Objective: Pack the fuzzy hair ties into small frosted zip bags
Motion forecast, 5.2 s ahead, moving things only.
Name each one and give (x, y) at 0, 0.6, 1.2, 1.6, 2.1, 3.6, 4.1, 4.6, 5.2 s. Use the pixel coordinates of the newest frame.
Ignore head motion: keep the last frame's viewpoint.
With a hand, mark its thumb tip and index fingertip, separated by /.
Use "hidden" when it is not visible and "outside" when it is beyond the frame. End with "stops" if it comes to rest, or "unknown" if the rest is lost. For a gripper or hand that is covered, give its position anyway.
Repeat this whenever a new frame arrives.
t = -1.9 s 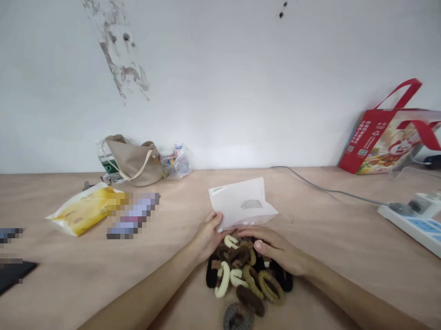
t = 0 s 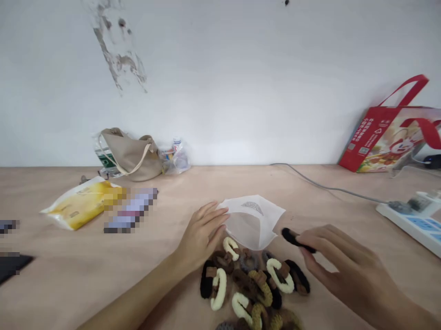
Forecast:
frosted zip bag: (251, 220) (248, 225) (248, 230) (236, 233) (242, 227) stops
black fuzzy hair tie: (297, 240) (243, 219) (243, 219) (243, 219) (243, 219) hidden hidden hidden hidden
black fuzzy hair tie: (298, 278) (302, 282) (307, 266) (254, 240) (246, 231) hidden hidden hidden hidden
cream fuzzy hair tie: (280, 275) (280, 275) (280, 275) (282, 276) (284, 278) (241, 232) stops
black fuzzy hair tie: (274, 297) (274, 297) (274, 297) (274, 297) (274, 297) hidden (250, 232) hidden hidden
olive fuzzy hair tie: (286, 321) (286, 321) (286, 321) (286, 321) (286, 321) (286, 321) (286, 321) (295, 300) hidden
olive fuzzy hair tie: (261, 287) (261, 287) (261, 287) (261, 287) (261, 287) (261, 287) (261, 287) (261, 287) (260, 273)
left hand: (224, 227)/(234, 219) (225, 220)/(237, 205) (226, 229)/(238, 219) (196, 270)/(209, 268) (201, 239)/(206, 236) (215, 245)/(227, 246) stops
right hand: (304, 253)/(292, 249) (305, 288)/(286, 276) (313, 270)/(303, 271) (276, 264)/(265, 269) (294, 286)/(282, 285) unknown

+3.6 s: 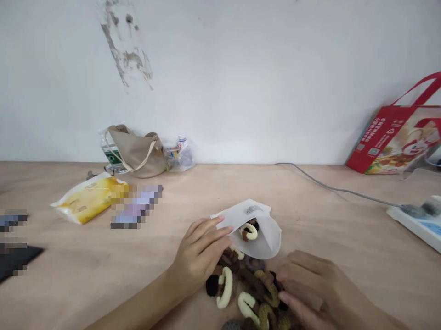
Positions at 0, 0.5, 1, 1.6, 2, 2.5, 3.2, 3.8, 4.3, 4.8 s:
olive fuzzy hair tie: (293, 320) (293, 320) (301, 302) hidden hidden hidden hidden hidden hidden hidden
olive fuzzy hair tie: (268, 287) (268, 287) (268, 287) (267, 273) (237, 237) stops
gray fuzzy hair tie: (255, 264) (255, 264) (255, 264) (255, 264) (255, 264) (255, 264) (258, 234) stops
brown fuzzy hair tie: (251, 282) (251, 282) (251, 282) (251, 282) (251, 282) (251, 282) (251, 282) (263, 280) (241, 234) hidden
olive fuzzy hair tie: (267, 316) (267, 316) (267, 316) (267, 316) (267, 316) (267, 316) (267, 316) (267, 316) (267, 316) (284, 290)

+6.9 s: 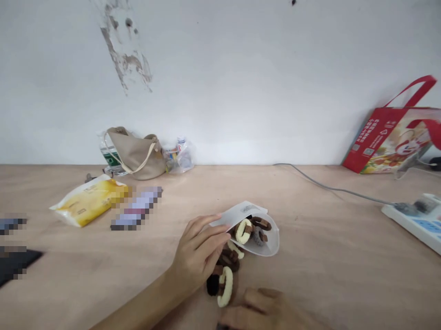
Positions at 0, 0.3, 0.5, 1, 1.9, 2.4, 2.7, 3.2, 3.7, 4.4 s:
frosted zip bag: (249, 227) (249, 227) (244, 225) (245, 226) (246, 224) (245, 224) (242, 219) (244, 225) (244, 223) (236, 221)
gray fuzzy hair tie: (225, 325) (242, 310) (255, 225) (245, 216) hidden hidden hidden hidden hidden hidden
cream fuzzy hair tie: (225, 287) (225, 287) (225, 287) (223, 277) (256, 234) (256, 234) (256, 234) (256, 234) (256, 234) hidden
brown fuzzy hair tie: (230, 259) (230, 259) (230, 259) (230, 259) (230, 259) (238, 256) (229, 218) (228, 221) (228, 221) hidden
cream fuzzy hair tie: (236, 249) (236, 249) (236, 249) (236, 249) (236, 249) (236, 249) (236, 247) (235, 245) (239, 216) hidden
black fuzzy hair tie: (213, 283) (213, 283) (213, 283) (213, 283) (213, 283) (213, 283) (213, 283) (213, 283) (213, 283) (237, 234)
left hand: (220, 238)/(232, 240) (219, 239)/(231, 241) (219, 238)/(230, 239) (215, 236)/(227, 236) (214, 231)/(224, 231) (210, 226)/(221, 226) (211, 229)/(222, 231) (211, 226)/(220, 227) stops
right hand: outside (245, 323)/outside (263, 236)/(255, 242) (224, 298)/(222, 298) (253, 265)/(237, 262) (248, 268)/(235, 268) (234, 232)/(221, 231) (250, 271)/(233, 254) (237, 261)/(227, 260) (252, 229)/(230, 213)

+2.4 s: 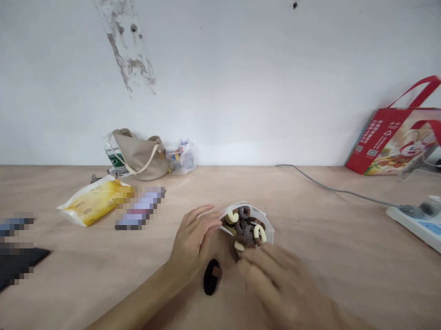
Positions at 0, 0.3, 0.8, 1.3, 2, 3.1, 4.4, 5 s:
frosted zip bag: (248, 225) (244, 220) (247, 226) (247, 224) (239, 222) (249, 245) (249, 236) (247, 264)
brown fuzzy hair tie: (241, 256) (232, 219) (231, 222) (231, 222) hidden hidden hidden hidden
cream fuzzy hair tie: (239, 246) (238, 246) (238, 245) (242, 217) hidden hidden hidden hidden
black fuzzy hair tie: (212, 277) (212, 277) (212, 277) (212, 277) (240, 235) hidden hidden hidden
left hand: (213, 226)/(224, 226) (214, 230)/(225, 232) (215, 227)/(223, 228) (213, 226)/(222, 228) (213, 228)/(223, 228) (208, 211)/(211, 214) (193, 207)/(202, 207) (257, 275)/(254, 229)
right hand: (251, 268)/(238, 268) (237, 233)/(224, 231) (253, 272)/(235, 255) (240, 261)/(230, 260) (255, 230)/(233, 213) (293, 233)/(301, 248) (303, 230)/(296, 234) (248, 282)/(241, 237)

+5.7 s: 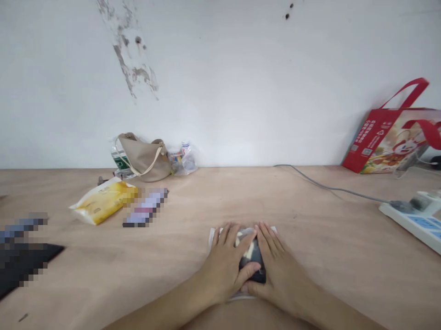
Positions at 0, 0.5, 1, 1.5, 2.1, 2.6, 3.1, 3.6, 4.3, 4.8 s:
frosted zip bag: (245, 258) (246, 251) (248, 247) (237, 243) (252, 233) (253, 235) (254, 232) (251, 236) (250, 239) (253, 222)
black fuzzy hair tie: hidden hidden hidden hidden hidden hidden (256, 237) (258, 242) (257, 245) hidden
left hand: (255, 266)/(255, 233) (254, 259)/(254, 225) (264, 269)/(264, 244) (291, 269)/(289, 265) (215, 254)/(219, 267) (224, 238)/(226, 241) (232, 210)/(230, 200) (218, 204)/(228, 208) (234, 226)/(232, 239) (241, 227)/(243, 238)
right hand: (245, 282)/(253, 232) (242, 275)/(249, 227) (283, 246)/(278, 237) (279, 245)/(273, 236) (288, 236)/(290, 233) (278, 253)/(277, 236) (274, 231)/(273, 237) (269, 237)/(266, 235) (270, 232)/(271, 252) (271, 237)/(267, 246)

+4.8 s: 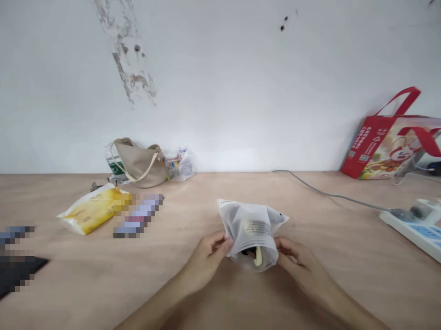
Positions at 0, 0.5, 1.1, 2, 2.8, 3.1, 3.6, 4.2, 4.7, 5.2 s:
frosted zip bag: (252, 234) (261, 255) (254, 234) (233, 204) (238, 211) (240, 218) (240, 221) (244, 227) (251, 229) (245, 226)
left hand: (238, 239)/(241, 251) (232, 252)/(247, 251) (227, 231)/(231, 232) (219, 213)/(220, 216) (222, 220)/(226, 221) (221, 223)/(224, 229) (210, 241)/(214, 231) (214, 229)/(218, 226) (214, 235)/(230, 228) (218, 231)/(231, 226)

